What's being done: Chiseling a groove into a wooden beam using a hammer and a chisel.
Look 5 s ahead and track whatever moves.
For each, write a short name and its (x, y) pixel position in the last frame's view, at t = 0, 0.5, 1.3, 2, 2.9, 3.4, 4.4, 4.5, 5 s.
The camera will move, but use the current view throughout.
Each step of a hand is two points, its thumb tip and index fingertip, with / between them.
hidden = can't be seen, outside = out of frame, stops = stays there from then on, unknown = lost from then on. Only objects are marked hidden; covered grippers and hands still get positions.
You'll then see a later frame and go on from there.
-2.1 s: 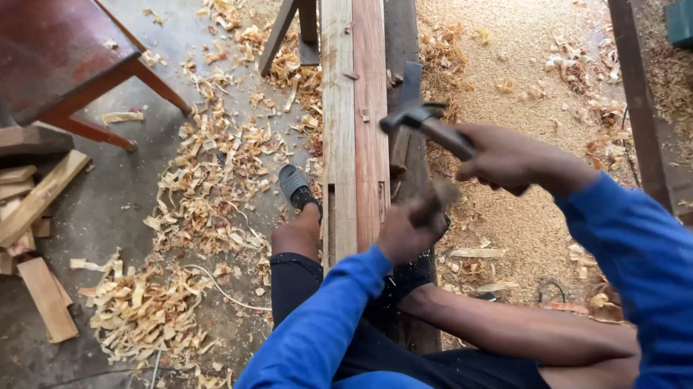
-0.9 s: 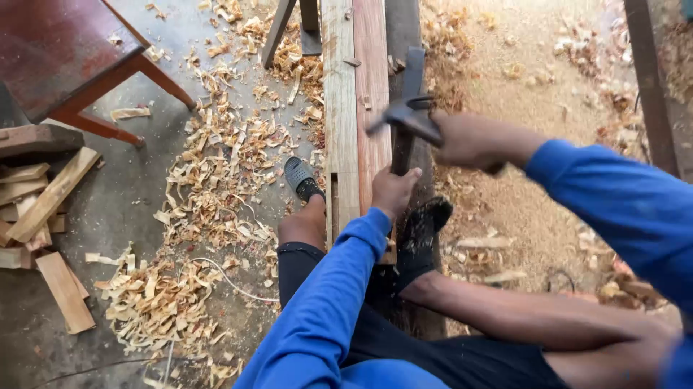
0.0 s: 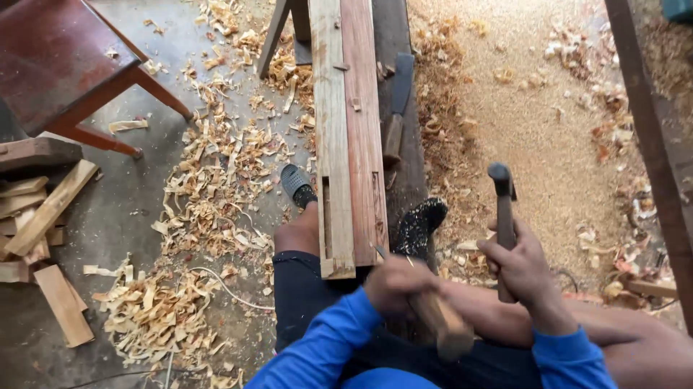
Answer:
claw hammer: (505, 221) (494, 221) (477, 229) (558, 197) (557, 257) (496, 246) (479, 243) (478, 243) (471, 243)
wooden-handled chisel: (424, 303) (381, 213) (380, 214) (396, 242) (391, 184) (386, 187) (383, 239) (377, 240) (366, 149)
left hand: (429, 302)/(437, 289) (390, 224)/(385, 215) (413, 204)/(402, 214) (427, 237)/(413, 239) (418, 187)/(407, 193) (413, 197)/(399, 190) (386, 250)/(391, 236) (378, 249)/(378, 238) (398, 147)/(385, 152)
right hand: (479, 243)/(489, 228) (470, 238)/(482, 228) (457, 245)/(466, 234) (496, 228)/(493, 223) (541, 273)/(531, 266) (492, 250)/(481, 250) (472, 247)/(466, 253) (472, 246)/(467, 255) (465, 249)/(461, 257)

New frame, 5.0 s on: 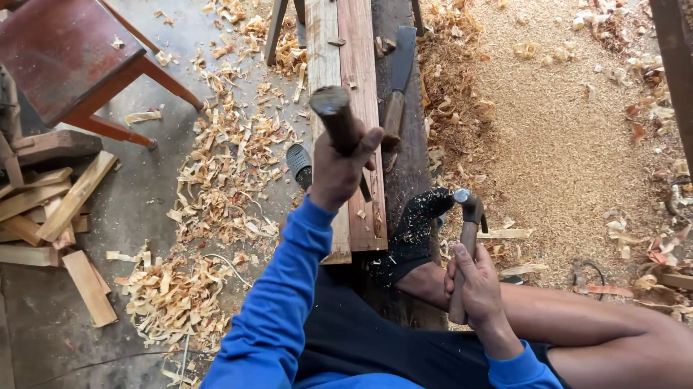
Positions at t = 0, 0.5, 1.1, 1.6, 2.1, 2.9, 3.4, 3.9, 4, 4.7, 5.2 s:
claw hammer: (468, 240) (461, 242) (464, 242) (683, 114) outside (503, 238) (497, 247) (500, 205) (546, 160) (626, 85) (483, 240)
wooden-handled chisel: (346, 140) (360, 159) (387, 177) (384, 160) (389, 159) (395, 101) (374, 140) (382, 151) (388, 154) (388, 149) (402, 101)
left hand: (379, 138)/(368, 144) (392, 153)/(377, 166) (420, 174)/(415, 162) (411, 157)/(407, 151) (415, 158)/(407, 156) (413, 100)/(405, 100) (404, 130)/(397, 122) (406, 140)/(399, 130) (414, 148)/(407, 132) (415, 141)/(410, 125) (420, 98)/(394, 91)
right hand: (461, 246)/(458, 254) (454, 247)/(452, 256) (456, 248)/(451, 250) outside/(692, 117) (517, 92)/(492, 106) (492, 250)/(483, 259) (485, 255)/(479, 263) (488, 222)/(482, 222) (530, 184)/(520, 176) (505, 130)/(500, 131) (469, 251)/(467, 260)

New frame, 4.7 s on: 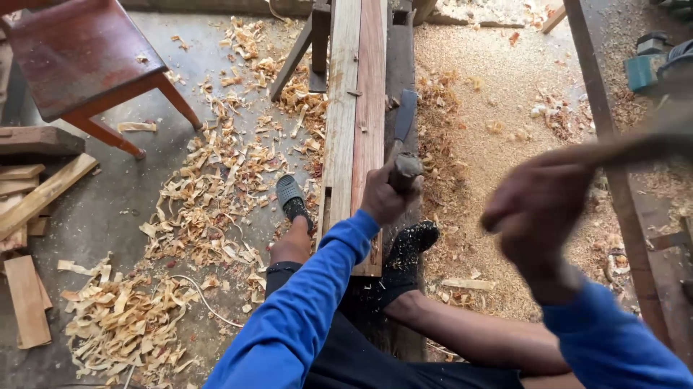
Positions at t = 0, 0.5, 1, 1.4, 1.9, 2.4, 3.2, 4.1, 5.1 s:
claw hammer: (601, 157) (466, 274) (458, 277) (525, 215) (463, 122) (453, 187) (468, 251) (561, 128) (463, 224)
wooden-handled chisel: (397, 184) (402, 148) (394, 162) (393, 163) (391, 167) (390, 156) (383, 165) (386, 168) (381, 145)
left hand: (421, 181)/(418, 166) (418, 148)/(396, 139) (419, 160)/(413, 147) (416, 161)/(410, 151) (412, 169)/(409, 151) (410, 166)/(405, 147) (404, 158)/(397, 147) (406, 163)/(399, 150) (396, 145)/(385, 143)
right hand: (518, 175)/(509, 177) (454, 283)/(450, 291) (451, 283)/(446, 292) (518, 231)/(507, 232) (461, 148)/(470, 151) (448, 206)/(458, 220) (459, 261)/(451, 273) (527, 160)/(526, 142) (450, 237)/(450, 246)

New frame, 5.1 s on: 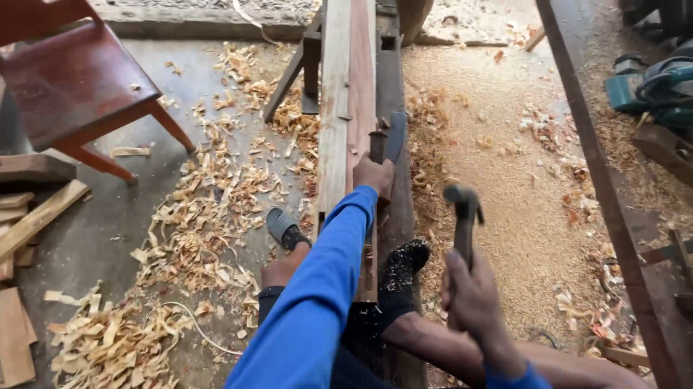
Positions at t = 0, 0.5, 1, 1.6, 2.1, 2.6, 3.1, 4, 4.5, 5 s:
claw hammer: (462, 240) (454, 304) (533, 225) (493, 105) (453, 196) (455, 288) (445, 286) (488, 180) (593, 158) (441, 279)
wooden-handled chisel: (376, 158) (388, 175) (384, 175) (383, 176) (375, 152) (380, 188) (380, 179) (385, 194) (379, 191) (367, 154)
left hand: (391, 158)/(380, 156) (410, 175)/(405, 159) (406, 172)/(399, 164) (403, 173)/(395, 164) (389, 156)/(383, 151) (400, 182)/(394, 172) (399, 173)/(394, 160) (404, 189)/(398, 176) (396, 189)/(392, 175) (381, 157)/(374, 151)
right hand: (449, 254)/(450, 263) (444, 313)/(441, 322) (527, 247)/(516, 233) (477, 134)/(481, 136) (439, 211)/(452, 218) (440, 294)/(439, 305) (432, 291)/(432, 300) (463, 188)/(459, 187) (479, 194)/(479, 193) (427, 287)/(427, 300)

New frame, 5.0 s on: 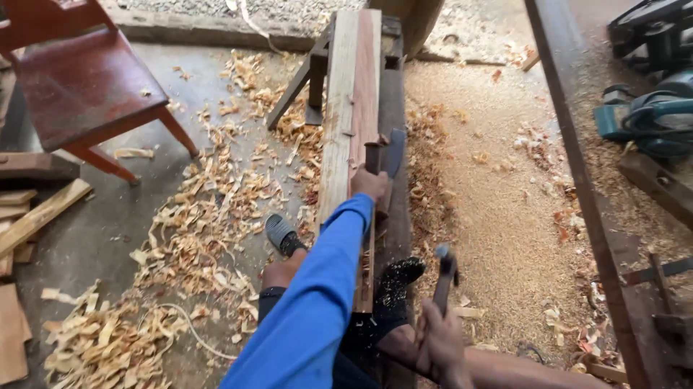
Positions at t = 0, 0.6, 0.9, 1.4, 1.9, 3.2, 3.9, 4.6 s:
claw hammer: (441, 294) (434, 323) (518, 247) (459, 167) (450, 211) (450, 292) (443, 183) (596, 104)
wooden-handled chisel: (371, 170) (384, 190) (386, 193) (385, 194) (386, 192) (381, 201) (382, 192) (391, 192)
left hand: (385, 173)/(378, 167) (400, 193)/(397, 183) (402, 195)/(399, 183) (402, 192)/(396, 177) (401, 192)/(396, 179) (401, 195)/(396, 187) (400, 192)/(396, 182) (409, 192)/(403, 183)
right hand: (426, 301)/(426, 314) (420, 330)/(421, 336) (512, 263)/(500, 259) (452, 186)/(460, 193) (440, 230)/(449, 236) (439, 301)/(436, 309) (437, 205)/(456, 206) (467, 151)/(470, 155)

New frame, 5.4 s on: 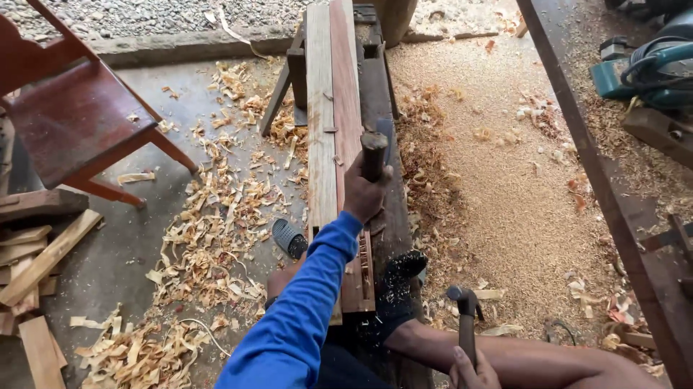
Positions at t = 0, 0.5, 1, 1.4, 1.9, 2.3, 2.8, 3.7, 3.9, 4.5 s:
claw hammer: (467, 335) (464, 296) (420, 192) (573, 121) (452, 265) (438, 261) (405, 49) (406, 56) (371, 127) (387, 60)
wooden-handled chisel: (370, 169) (381, 179) (378, 189) (382, 185) (367, 149) (349, 156) (357, 155) (353, 164) (352, 163) (358, 170)
left hand: (391, 172)/(383, 151) (397, 177)/(390, 170) (396, 183)/(389, 174) (401, 183)/(392, 173) (381, 152)/(377, 150) (363, 152)/(353, 151) (368, 152)/(358, 149) (363, 162)/(354, 158) (363, 166)/(352, 161) (369, 172)/(357, 166)
right hand: (457, 352)/(454, 356) (456, 309)/(450, 315) (422, 201)/(431, 195) (434, 196)/(443, 201) (440, 277)/(439, 287) (432, 269)/(432, 266) (386, 61)/(403, 52) (389, 67)/(402, 69) (382, 144)/(388, 132) (384, 101)/(395, 94)

